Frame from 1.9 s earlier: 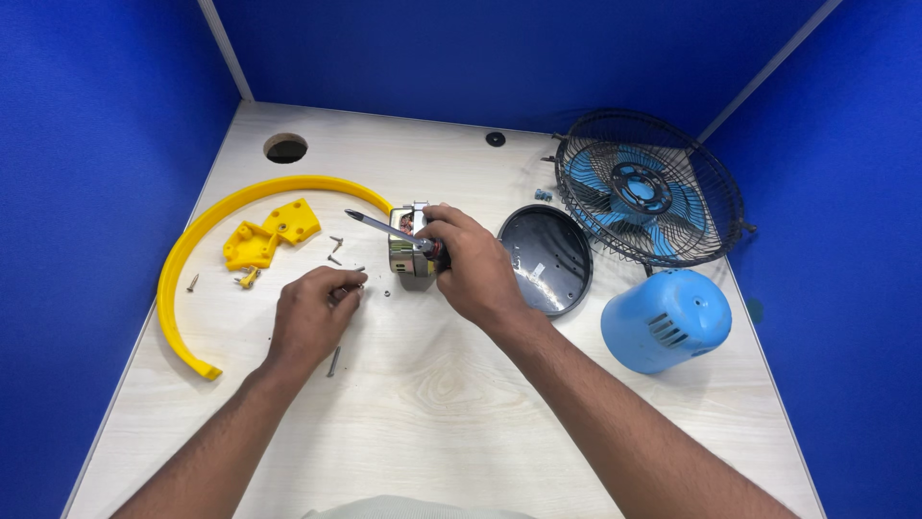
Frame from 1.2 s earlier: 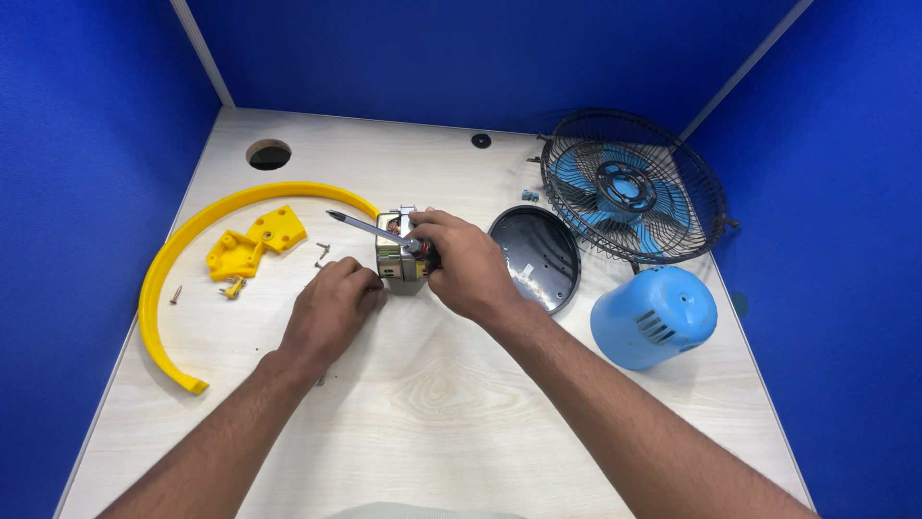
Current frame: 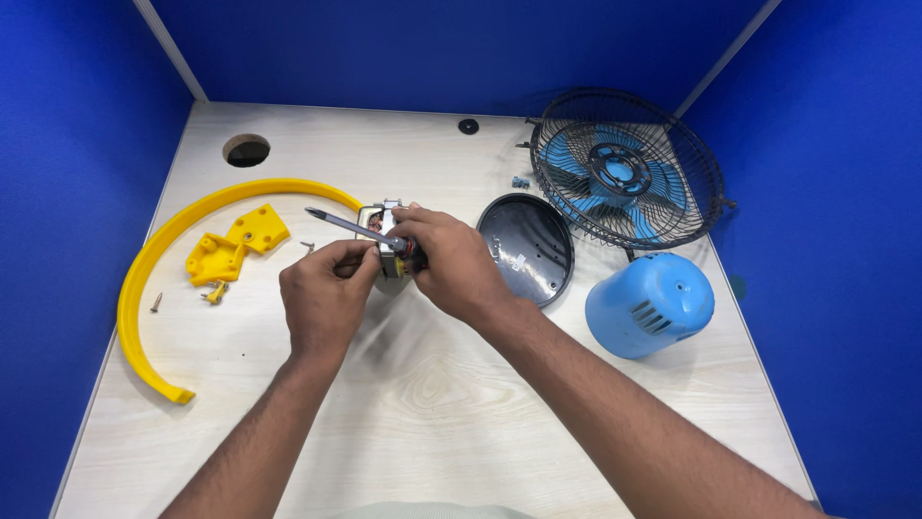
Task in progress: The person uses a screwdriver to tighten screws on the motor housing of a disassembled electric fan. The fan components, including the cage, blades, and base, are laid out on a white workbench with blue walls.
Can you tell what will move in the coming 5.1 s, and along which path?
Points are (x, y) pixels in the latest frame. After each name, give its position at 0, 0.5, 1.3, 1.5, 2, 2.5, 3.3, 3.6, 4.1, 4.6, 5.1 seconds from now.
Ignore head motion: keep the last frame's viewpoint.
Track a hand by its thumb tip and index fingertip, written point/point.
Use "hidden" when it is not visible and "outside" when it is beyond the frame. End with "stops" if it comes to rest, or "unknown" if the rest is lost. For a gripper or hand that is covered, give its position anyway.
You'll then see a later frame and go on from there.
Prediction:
left hand: (373, 254)/(370, 245) (364, 252)/(360, 251) (355, 244)/(356, 252) (355, 249)/(355, 255) (360, 248)/(360, 250) (365, 252)/(361, 253) (364, 248)/(335, 232) (363, 246)/(337, 234) (366, 258)/(314, 230) (365, 243)/(364, 234) (366, 241)/(364, 245)
right hand: (421, 260)/(394, 237) (411, 260)/(391, 238) (391, 259)/(393, 233) stops

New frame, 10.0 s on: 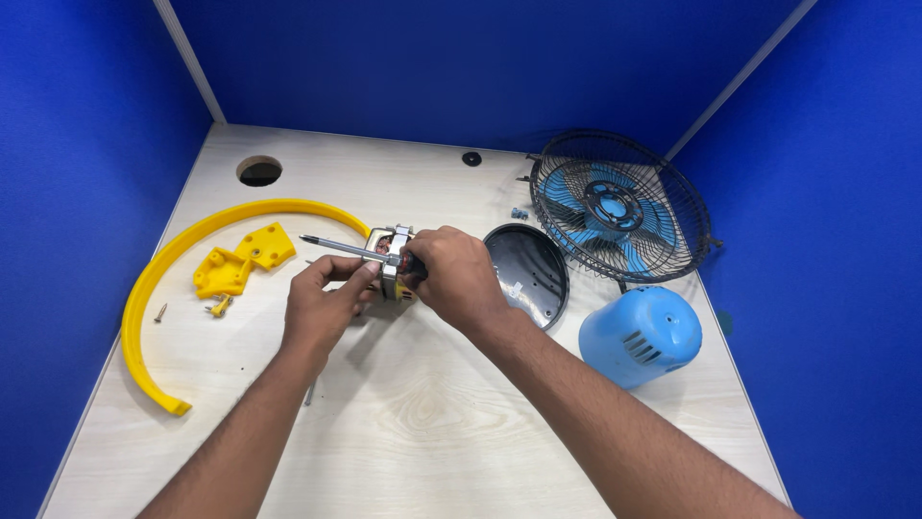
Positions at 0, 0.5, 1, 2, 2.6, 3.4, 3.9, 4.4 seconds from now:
screwdriver with dark red handle: (364, 254) (364, 256) (362, 262) (392, 260) (397, 258) stops
metal fan motor: (389, 262) (390, 261) (392, 261) (403, 265) stops
left hand: (374, 271)/(367, 271) (378, 274)/(366, 269) (376, 275)/(369, 264) (387, 281)/(375, 267) (390, 275)/(375, 262) (397, 259)/(374, 266) stops

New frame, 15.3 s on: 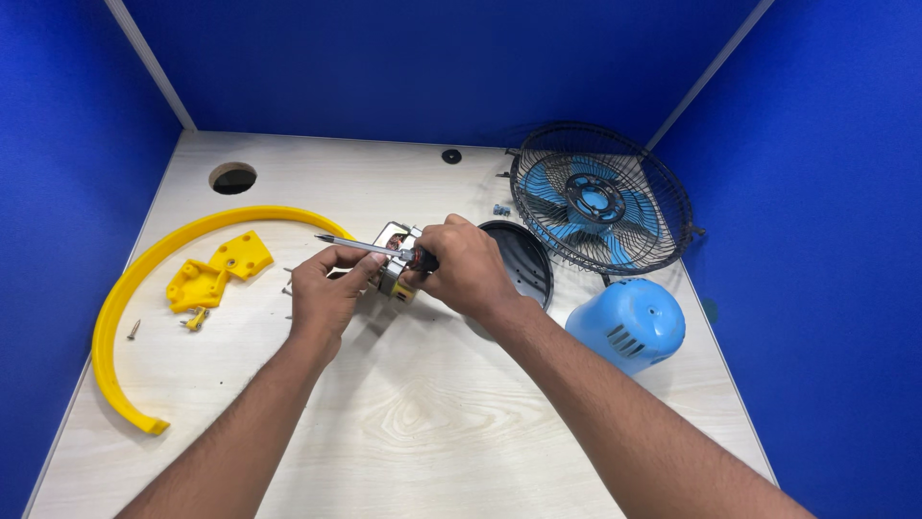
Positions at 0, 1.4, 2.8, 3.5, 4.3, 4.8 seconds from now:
left hand: (380, 259)/(376, 258) (372, 279)/(362, 260) (241, 308)/(231, 294) (308, 268)/(304, 262) (375, 264)/(373, 256) (374, 260)/(367, 260)

